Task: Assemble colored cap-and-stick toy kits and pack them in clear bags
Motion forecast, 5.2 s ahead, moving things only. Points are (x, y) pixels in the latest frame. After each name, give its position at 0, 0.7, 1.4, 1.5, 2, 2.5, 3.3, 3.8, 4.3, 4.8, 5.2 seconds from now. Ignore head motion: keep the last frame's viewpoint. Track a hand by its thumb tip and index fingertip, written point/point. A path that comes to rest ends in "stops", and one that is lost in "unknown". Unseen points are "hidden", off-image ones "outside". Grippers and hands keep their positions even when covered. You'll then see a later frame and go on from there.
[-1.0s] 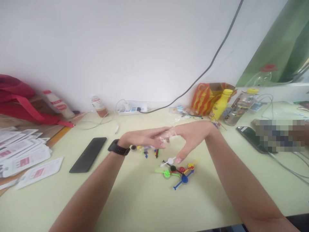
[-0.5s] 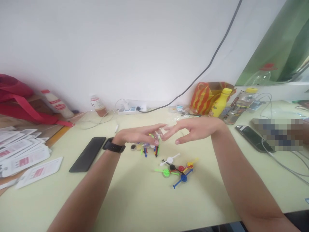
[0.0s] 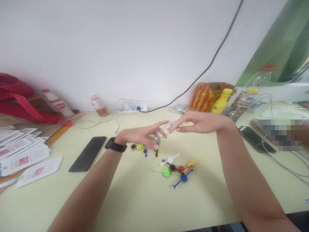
clear plastic bag: (163, 130) (158, 134) (153, 128) (152, 128) (158, 130) (158, 127) (156, 128) (159, 128) (161, 129) (161, 129) (152, 124)
white cap-and-stick toy: (170, 160) (170, 160) (172, 150) (176, 144) (178, 114) (157, 127) (154, 127) (156, 128) hidden hidden hidden
black cap-and-stick toy: (172, 167) (172, 167) (172, 167) (172, 167) (172, 167) (172, 167) (176, 139) (179, 109) (161, 126) (160, 133) (151, 126)
left hand: (158, 151)/(169, 122) (162, 144)/(169, 128) (152, 134)/(158, 125) (152, 133)/(158, 124) (156, 131)/(166, 127) (155, 128)/(165, 124) (154, 128)/(163, 122) (155, 128)/(166, 124) (158, 128)/(169, 126) (158, 130)/(168, 125) (147, 121)/(158, 117)
right hand: (178, 133)/(170, 136) (182, 131)/(175, 129) (185, 149)/(183, 149) (188, 143)/(187, 142) (187, 109)/(188, 109) (183, 126)/(184, 128) (185, 137)/(185, 137) (194, 103)/(192, 101) (172, 120)/(170, 120) (178, 113)/(177, 123) (176, 166)/(169, 162)

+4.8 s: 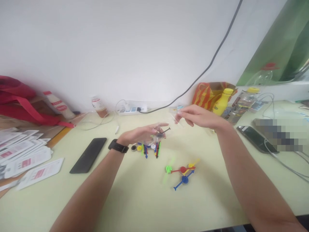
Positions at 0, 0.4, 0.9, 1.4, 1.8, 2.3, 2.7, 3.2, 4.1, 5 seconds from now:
clear plastic bag: (162, 130) (153, 125) (153, 126) (159, 129) (162, 127) (166, 127) (170, 132) (166, 151) (168, 157) (165, 154)
black cap-and-stick toy: (160, 134) (151, 127) (152, 129) (157, 130) (160, 128) (164, 128) (167, 130) (163, 153) (168, 161) (167, 159)
green cap-and-stick toy: (168, 169) (168, 169) (168, 147) (179, 113) (169, 118) (165, 132) (174, 133) (168, 158) (170, 165) (168, 162)
bunch of red, yellow and blue cap-and-stick toys: (185, 172) (185, 172) (185, 172) (185, 172) (185, 172) (185, 172) (185, 172) (186, 175) (197, 147) (170, 131)
left hand: (158, 131)/(169, 126) (147, 122)/(158, 118) (149, 125)/(160, 119) (156, 129)/(167, 121) (162, 130)/(171, 121) (165, 125)/(173, 116) (175, 137)/(176, 136) (167, 163)/(166, 149) (168, 167)/(166, 155) (166, 164)/(165, 153)
right hand: (178, 114)/(178, 123) (178, 167)/(170, 164) (175, 148)/(174, 150) (180, 107)/(180, 108) (174, 111)/(176, 111) (179, 123)/(177, 122) (185, 107)/(179, 104) (187, 185)/(180, 176) (199, 144)/(197, 145) (171, 131)/(171, 132)

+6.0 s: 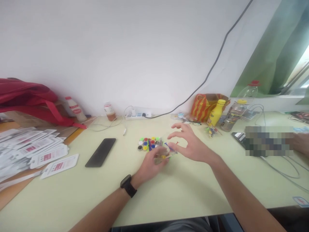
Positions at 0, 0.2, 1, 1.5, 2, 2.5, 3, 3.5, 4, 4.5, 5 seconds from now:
right hand: (171, 145)/(170, 143) (166, 148)/(166, 148) (168, 143)/(171, 148) (173, 143)/(176, 150) (172, 142)/(175, 150) (171, 148)/(174, 156) (173, 134)/(175, 141) (174, 143)/(179, 150) (171, 146)/(173, 151) (175, 159)/(173, 152) (176, 157)/(172, 151)

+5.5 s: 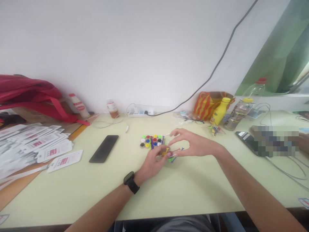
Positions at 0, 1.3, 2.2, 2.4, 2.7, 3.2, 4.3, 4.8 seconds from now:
clear plastic bag: (171, 152) (169, 152) (172, 159) (169, 156) (167, 156) (167, 133) (169, 146) (167, 145)
bunch of red, yellow and blue cap-and-stick toys: (171, 152) (170, 153) (173, 159) (171, 154) (169, 154) (167, 132) (170, 147) (168, 145)
left hand: (170, 154)/(171, 150) (167, 149)/(170, 152) (168, 151)/(168, 153) (164, 147)/(164, 150) (163, 146)/(163, 147) (159, 124)/(158, 125) (158, 131)/(163, 133) (163, 135)/(163, 131)
right hand: (175, 157)/(168, 148) (176, 144)/(178, 131) (172, 150)/(172, 141) (177, 145)/(178, 139) (176, 143)/(176, 142) (185, 120)/(183, 117) (183, 128)/(178, 132) (175, 136)/(175, 136)

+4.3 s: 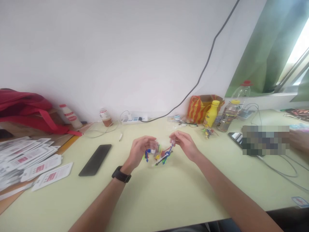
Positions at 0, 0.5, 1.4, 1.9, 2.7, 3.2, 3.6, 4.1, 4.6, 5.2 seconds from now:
clear plastic bag: (162, 153) (161, 152) (161, 150) (162, 147) (161, 147) (161, 150) (162, 152) (164, 157) (184, 172) (218, 149)
bunch of red, yellow and blue cap-and-stick toys: (163, 153) (162, 152) (162, 150) (163, 147) (163, 145) (162, 148) (164, 151) (165, 155) (184, 170) (205, 156)
left hand: (150, 138)/(156, 140) (156, 142)/(156, 138) (155, 142)/(156, 141) (156, 142)/(156, 142) (155, 141)/(155, 142) (157, 143)/(155, 143) (161, 146)/(162, 147) (162, 148)/(162, 151) (162, 157)/(160, 161) (146, 148)/(148, 143)
right hand: (175, 134)/(171, 138) (168, 143)/(168, 142) (171, 140)/(168, 140) (171, 139)/(171, 136) (172, 139)/(170, 139) (171, 142)/(170, 141) (169, 144)/(167, 138) (166, 148)/(166, 151) (190, 161)/(188, 165) (216, 156)/(216, 153)

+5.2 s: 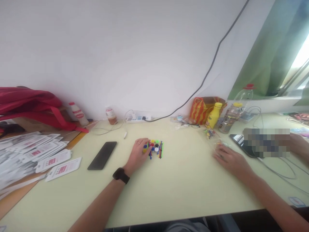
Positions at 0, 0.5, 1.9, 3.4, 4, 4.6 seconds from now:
bunch of red, yellow and blue cap-and-stick toys: (207, 155) (221, 147) stops
bunch of loose colored caps and sticks: (156, 148) (156, 148) (168, 165) (175, 161) stops
blue plastic stick: hidden hidden hidden (178, 154) (175, 153) (178, 143)
left hand: (150, 146)/(151, 142) (149, 150)/(151, 142) (153, 143)/(155, 138) (171, 172)/(175, 161) (168, 164)/(172, 154) (165, 163)/(168, 159)
right hand: (217, 156)/(217, 153) (168, 160)/(164, 148) (167, 171)/(161, 162) (182, 163)/(180, 154) (179, 156)/(179, 155) (184, 144)/(182, 147)

